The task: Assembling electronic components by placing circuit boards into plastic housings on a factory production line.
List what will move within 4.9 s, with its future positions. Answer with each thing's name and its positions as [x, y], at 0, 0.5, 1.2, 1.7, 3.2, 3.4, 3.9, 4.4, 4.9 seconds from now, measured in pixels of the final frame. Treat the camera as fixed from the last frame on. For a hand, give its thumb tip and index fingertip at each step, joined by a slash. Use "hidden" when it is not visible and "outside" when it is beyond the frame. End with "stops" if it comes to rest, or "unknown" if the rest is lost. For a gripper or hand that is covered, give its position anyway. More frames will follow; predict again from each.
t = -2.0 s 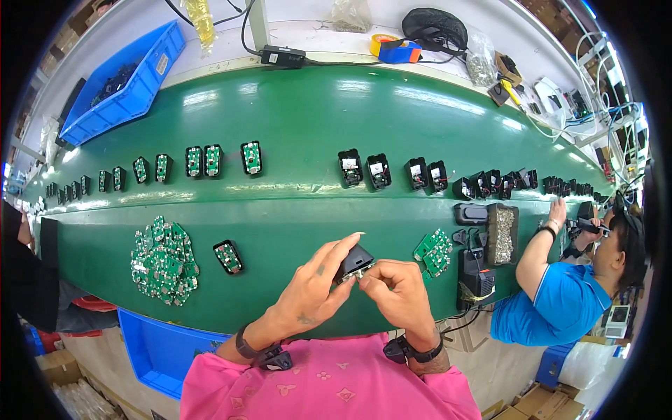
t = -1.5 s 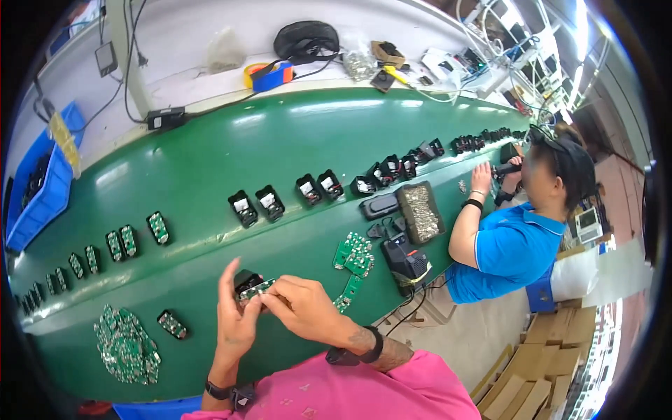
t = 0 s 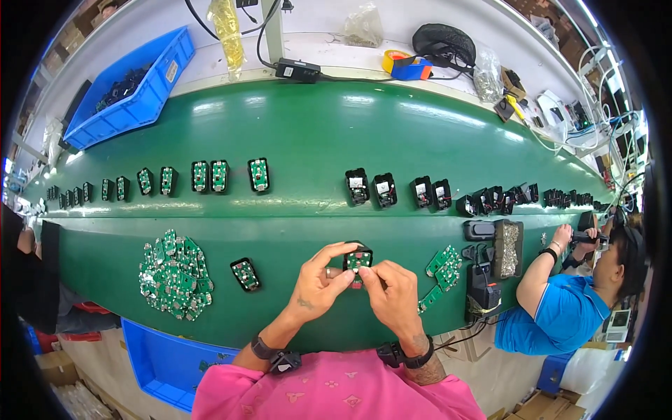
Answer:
black plastic housing: [358, 259] [356, 260] [317, 174] stops
green circuit board: [357, 265] [356, 262] [317, 173] stops
black plastic housing: [357, 186] [357, 186] [357, 186] [357, 186] [386, 274] [385, 271] [389, 273] [398, 269] [396, 266]
green circuit board: hidden hidden hidden [448, 269] [396, 277] [415, 279] [399, 283] [391, 275] [389, 269]
left hand: [347, 270]/[353, 244] [351, 257]/[354, 244] [293, 169]/[292, 156] [357, 207]/[334, 163] [382, 275]/[382, 278] [381, 273]/[380, 274] [380, 280]/[385, 276] [386, 285]/[387, 253] [383, 274]/[383, 246]
right hand: [364, 269]/[371, 278] [362, 260]/[364, 240] [382, 263]/[387, 249] [443, 281]/[455, 263] [387, 294]/[400, 266] [407, 286]/[413, 273] [402, 290]/[416, 270] [398, 277]/[406, 264] [399, 277]/[400, 266]

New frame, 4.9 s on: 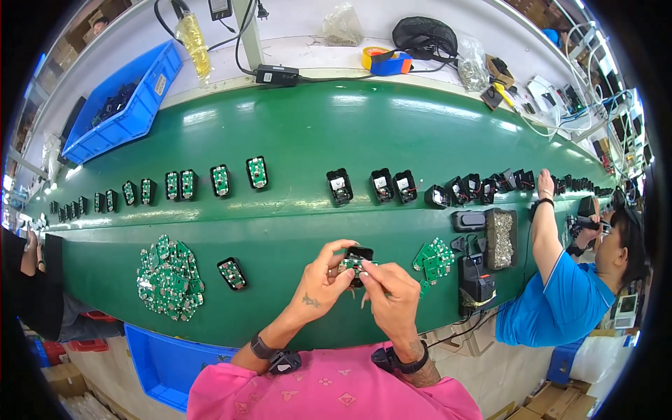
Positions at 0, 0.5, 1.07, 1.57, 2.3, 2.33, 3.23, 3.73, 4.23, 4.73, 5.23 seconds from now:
black plastic housing: [358, 262] [354, 256] [353, 263] [352, 264] [341, 262] [341, 263] [343, 256] [342, 257] [323, 240] [274, 174] [274, 174]
green circuit board: [356, 266] [357, 265] [354, 275] [354, 277] [341, 272] [342, 272] [343, 265] [341, 259] [322, 241] [273, 173] [273, 173]
left hand: [351, 271]/[351, 243] [351, 275]/[350, 245] [349, 283]/[355, 255] [349, 285]/[353, 254] [342, 281]/[340, 243] [344, 284]/[343, 244] [339, 272]/[345, 245] [339, 257]/[341, 244] [319, 239]/[318, 227] [263, 173]/[246, 152] [328, 207]/[323, 179]
right hand: [367, 274]/[366, 263] [369, 273]/[369, 271] [364, 288]/[367, 287] [364, 287]/[367, 287] [360, 273]/[365, 270] [360, 274]/[364, 271] [357, 267]/[365, 279] [351, 261]/[355, 237] [328, 242]/[331, 219] [431, 267]/[442, 255] [440, 268]/[450, 252]

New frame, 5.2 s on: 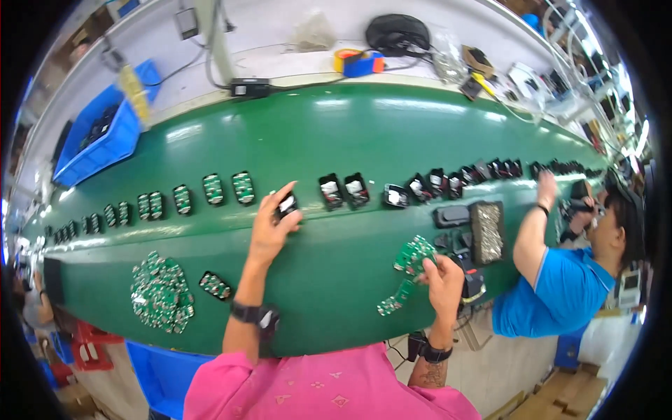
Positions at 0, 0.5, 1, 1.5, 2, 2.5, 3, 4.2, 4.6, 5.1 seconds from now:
black plastic housing: [286, 207] [351, 302] [349, 287] [347, 280] [353, 280] [348, 269] [351, 270] [338, 259] [342, 264] [340, 264]
green circuit board: [428, 267] [367, 273] [351, 279] [347, 282] [348, 283] [349, 283] [351, 285] [337, 274] [345, 278] [339, 277]
left hand: [298, 215]/[293, 188] [362, 287]/[372, 306] [364, 298]/[367, 290] [349, 284]/[356, 262] [350, 288]/[355, 253] [342, 288]/[348, 249] [343, 291]/[355, 254] [337, 282]/[347, 253] [341, 286]/[351, 258] [331, 281]/[344, 252]
right hand: [422, 267]/[431, 251] [381, 279]/[382, 271] [370, 293]/[369, 282] [368, 294]/[359, 283] [362, 280]/[354, 276] [359, 294]/[360, 293] [359, 296]/[361, 296] [349, 281]/[357, 274] [354, 276]/[355, 281] [350, 276]/[357, 283]

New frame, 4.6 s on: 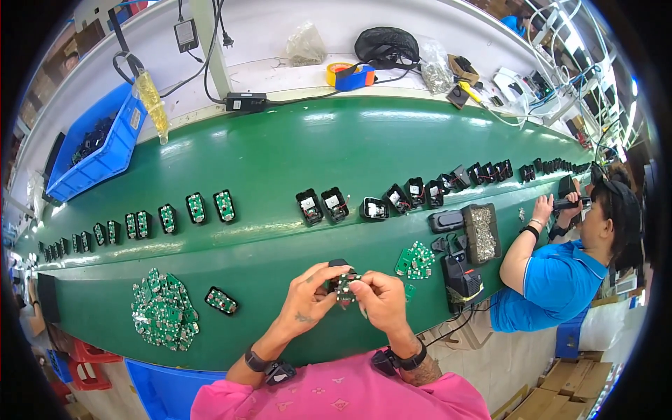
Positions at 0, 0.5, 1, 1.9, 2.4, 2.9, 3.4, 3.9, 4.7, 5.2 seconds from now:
black plastic housing: [340, 274] [340, 274] [338, 275] [247, 203] stops
green circuit board: [344, 287] [340, 286] [338, 277] [247, 202] stops
black plastic housing: [309, 207] [309, 207] [309, 207] [309, 207] [357, 239] [422, 290] [419, 301] [401, 295] [406, 285] [398, 286]
green circuit board: [408, 293] [408, 293] [408, 293] [408, 293] [408, 293] [408, 293] [405, 294] [379, 283] [366, 289] [364, 283]
left hand: [339, 296]/[347, 268] [329, 291]/[340, 263] [332, 274]/[336, 259] [249, 199]/[229, 181] [310, 257]/[297, 221] [341, 323]/[345, 307] [366, 307]/[366, 314] [368, 290]/[369, 298] [366, 299]/[365, 264] [362, 291]/[363, 265]
right hand: [351, 285]/[352, 289] [348, 286]/[355, 292] [342, 276]/[344, 253] [364, 273]/[364, 269] [327, 280]/[336, 261] [355, 311]/[358, 305] [403, 298]/[410, 286] [386, 293]/[389, 286] [381, 295]/[377, 289] [370, 285]/[370, 280]

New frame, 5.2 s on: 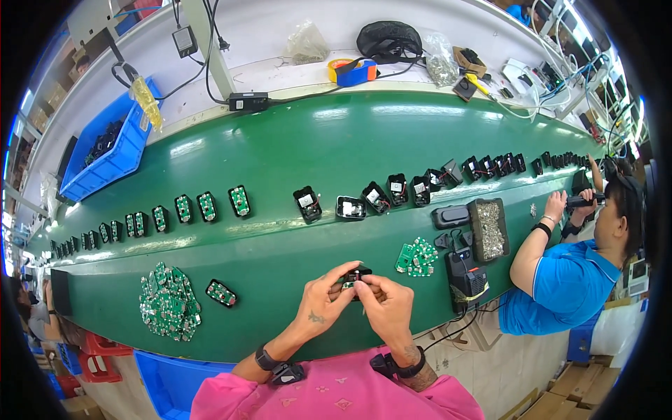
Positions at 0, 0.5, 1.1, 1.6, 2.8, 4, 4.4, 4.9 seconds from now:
black plastic housing: [356, 279] [351, 279] [345, 268] [338, 264] [334, 264] [353, 269] [349, 276] [333, 268]
green circuit board: [354, 281] [348, 279] [346, 279] [343, 277] [338, 276] [351, 286] [349, 275] [332, 270]
left hand: [354, 291]/[355, 263] [349, 287]/[352, 261] [343, 284]/[342, 255] [341, 283]/[337, 254] [339, 283]/[332, 249] [342, 282]/[358, 255] [347, 279]/[354, 256] [333, 265]/[337, 250]
right hand: [361, 284]/[363, 279] [357, 287]/[352, 284] [353, 292]/[349, 287] [357, 287]/[358, 286] [354, 276]/[357, 274] [360, 278]/[363, 284] [358, 271]/[368, 274] [341, 265]/[342, 242]

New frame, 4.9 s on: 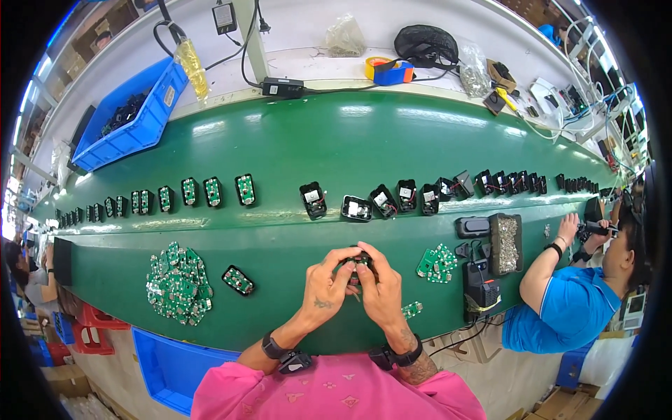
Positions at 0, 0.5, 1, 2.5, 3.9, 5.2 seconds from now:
black plastic housing: [358, 267] [282, 187] [274, 186] stops
green circuit board: [357, 269] [282, 185] [274, 185] stops
black plastic housing: [313, 199] [313, 199] [315, 202] [366, 266] [369, 263] [382, 256]
green circuit board: hidden hidden [430, 269] [378, 274] [372, 279] [357, 268]
left hand: [350, 265]/[355, 249] [271, 187]/[266, 171] [323, 218]/[307, 184] [370, 283]/[362, 261] [362, 289]/[378, 259] [356, 276]/[359, 246]
right hand: [358, 265]/[361, 242] [378, 277]/[380, 266] [425, 277]/[438, 265] [389, 287]/[390, 275] [378, 291]/[382, 290] [358, 275]/[361, 275]

